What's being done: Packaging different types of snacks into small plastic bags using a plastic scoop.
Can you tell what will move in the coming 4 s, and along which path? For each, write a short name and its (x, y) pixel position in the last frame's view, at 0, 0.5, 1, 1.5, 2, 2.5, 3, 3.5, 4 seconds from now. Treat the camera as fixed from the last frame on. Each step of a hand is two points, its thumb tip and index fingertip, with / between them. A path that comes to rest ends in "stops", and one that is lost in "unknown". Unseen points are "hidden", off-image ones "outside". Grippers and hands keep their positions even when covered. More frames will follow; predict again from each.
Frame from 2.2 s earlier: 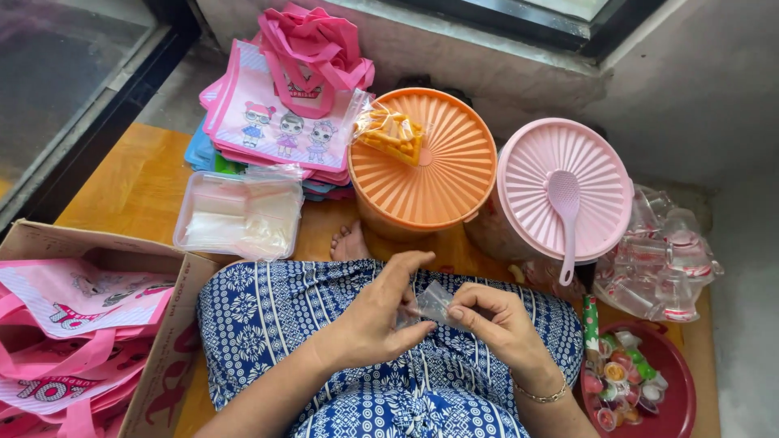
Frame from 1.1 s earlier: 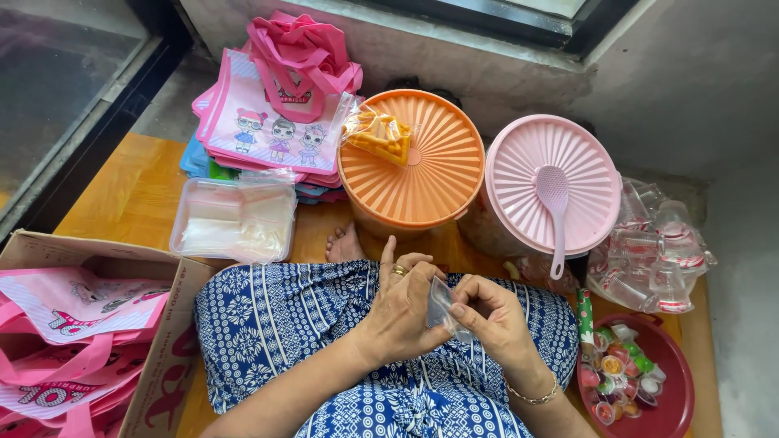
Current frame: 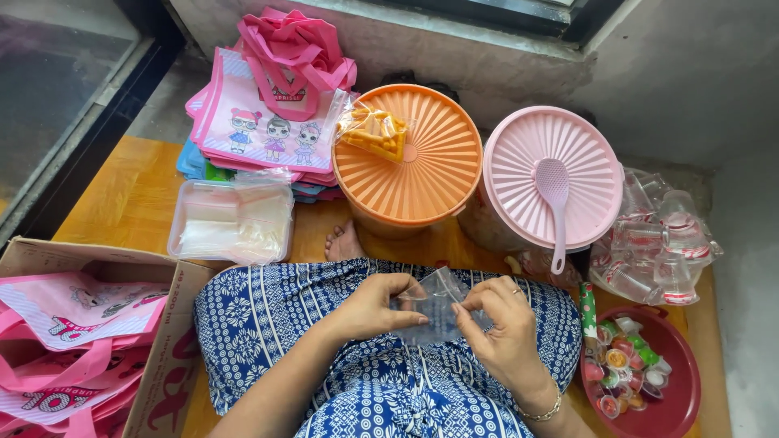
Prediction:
small clear plastic bag: (436, 308) (425, 300) (434, 294) (432, 284) (442, 296) (431, 289) (436, 291) (427, 288) (438, 291)
pink plastic scoop: (556, 204) (556, 204) (556, 204) (556, 204) (556, 204) (555, 195) (581, 206) outside (720, 350)
round pink ribbed lid: (553, 178) (553, 178) (553, 178) (553, 178) (553, 178) (553, 178) (555, 178) (692, 209) (618, 319)
left hand: (426, 322)/(424, 306) (415, 295)/(399, 311) (408, 300)/(396, 298) (412, 294)/(393, 239) (461, 310)/(452, 282) (447, 305)/(438, 275) (453, 306)/(444, 279) (446, 301)/(436, 278) (454, 304)/(448, 284)
right hand: (456, 305)/(465, 314) (453, 302)/(455, 306) (476, 293)/(480, 301) (476, 287)/(471, 287) (462, 307)/(459, 299) (558, 230)/(567, 221) (593, 230)/(597, 240) (726, 280)/(729, 280) (683, 356)/(675, 360)

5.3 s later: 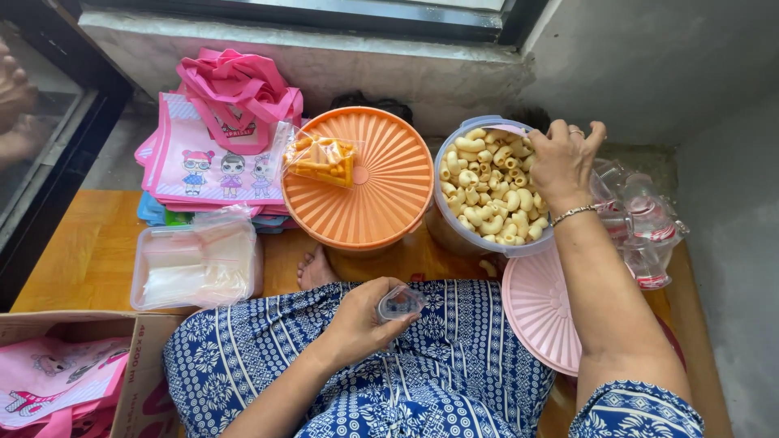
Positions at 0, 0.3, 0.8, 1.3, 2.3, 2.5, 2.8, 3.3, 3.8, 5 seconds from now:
small clear plastic bag: (399, 304) (397, 304) (402, 303) (401, 309) (404, 300) (427, 263) (479, 196) (516, 180) (537, 161) (536, 195)
pink plastic scoop: (516, 131) (520, 164) (583, 205) (537, 212) (530, 200) (530, 198) (566, 180) (580, 170) (582, 146) (575, 141)
left hand: (417, 316)/(409, 295) (412, 315)/(407, 295) (419, 314)/(411, 298) (418, 319)/(412, 303) (422, 314)/(414, 295) (447, 281)/(440, 253) (496, 210)/(482, 176) (535, 202)/(521, 163) (556, 188)/(543, 133) (508, 210)/(510, 185)
right hand: (554, 153)/(534, 142) (550, 174)/(536, 169) (609, 224)/(592, 224) (550, 222)/(542, 211) (548, 211)/(539, 201) (553, 212)/(549, 207) (598, 197)/(589, 188) (619, 162)/(604, 168) (609, 137)/(608, 155) (583, 158)/(584, 155)

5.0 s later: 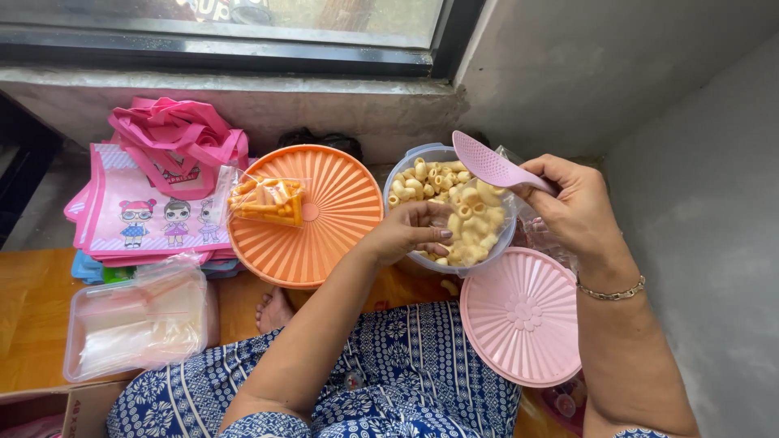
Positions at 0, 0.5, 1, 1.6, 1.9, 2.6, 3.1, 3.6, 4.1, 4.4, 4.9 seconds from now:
small clear plastic bag: (475, 219) (471, 211) (467, 202) (457, 206) (452, 204) (448, 205) (445, 217) (442, 213) (450, 201) (450, 199) (460, 222)
pink plastic scoop: (499, 168) (510, 182) (509, 191) (503, 197) (498, 206) (463, 226) (480, 223) (461, 237) (454, 248) (449, 228) (458, 220)
left hand: (453, 235)/(453, 210) (458, 238)/(458, 211) (449, 219)/(446, 199) (434, 199)/(432, 176) (448, 217)/(452, 194) (442, 218)/(428, 182) (422, 203)/(434, 186) (443, 227)/(431, 191) (442, 233)/(419, 195) (440, 225)/(440, 207) (453, 233)/(474, 238)
right hand: (509, 183)/(510, 180) (514, 197)/(518, 198) (521, 204)/(525, 203) (504, 207)/(508, 205) (497, 209)/(501, 205) (474, 232)/(473, 223) (491, 233)/(483, 227) (469, 251)/(461, 249) (464, 261)/(457, 261) (459, 248)/(449, 249) (464, 242)/(458, 246)

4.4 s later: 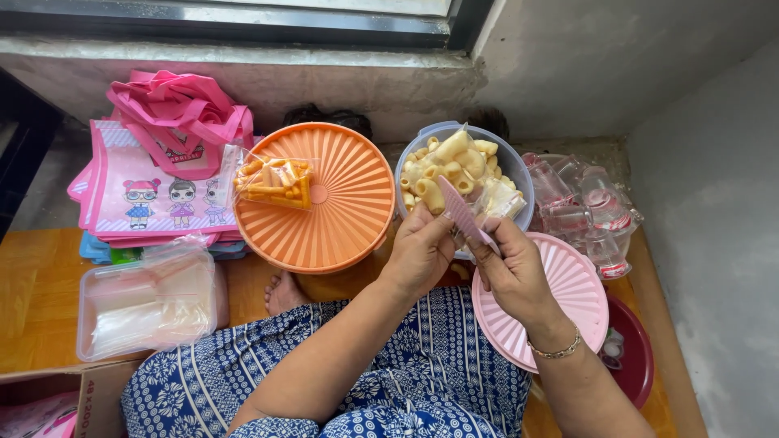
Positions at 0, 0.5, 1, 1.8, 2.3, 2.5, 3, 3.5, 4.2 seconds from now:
small clear plastic bag: (466, 185) (476, 209) (482, 240) (431, 257) (420, 254) (404, 250) (403, 254) (414, 258) (410, 252)
pink plastic scoop: (465, 215) (475, 207) (505, 242) (425, 291) (476, 221) (520, 201) (517, 207) (508, 222) (486, 206)
left hand: (455, 212)/(455, 193) (468, 221)/(490, 226) (455, 260)/(461, 224) (464, 297)/(448, 238) (441, 273)/(427, 251) (430, 269)/(409, 238) (428, 270)/(406, 241) (436, 277)/(417, 249) (430, 265)/(415, 242)
right hand: (474, 237)/(464, 238) (480, 231)/(473, 235) (519, 258)/(508, 253) (440, 305)/(439, 290) (488, 249)/(485, 234) (543, 215)/(548, 211) (534, 216)/(536, 219) (519, 231)/(518, 227) (499, 218)/(496, 211)

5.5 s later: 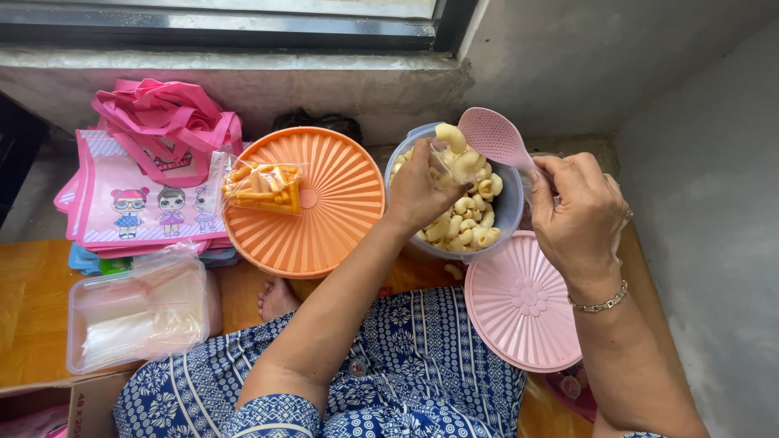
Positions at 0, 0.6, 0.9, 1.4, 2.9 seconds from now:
small clear plastic bag: (448, 173) (467, 197) (465, 200) (464, 205) (458, 227)
pink plastic scoop: (504, 146) (474, 152) (471, 172) (449, 184) (459, 192)
left hand: (474, 187)/(441, 147) (491, 212)/(467, 174) (490, 209)/(465, 181) (491, 206)/(472, 176) (455, 212)/(456, 183)
right hand: (534, 168)/(536, 163) (473, 180)/(488, 161) (484, 188)/(484, 189) (461, 201)/(462, 184) (476, 223)/(476, 195)

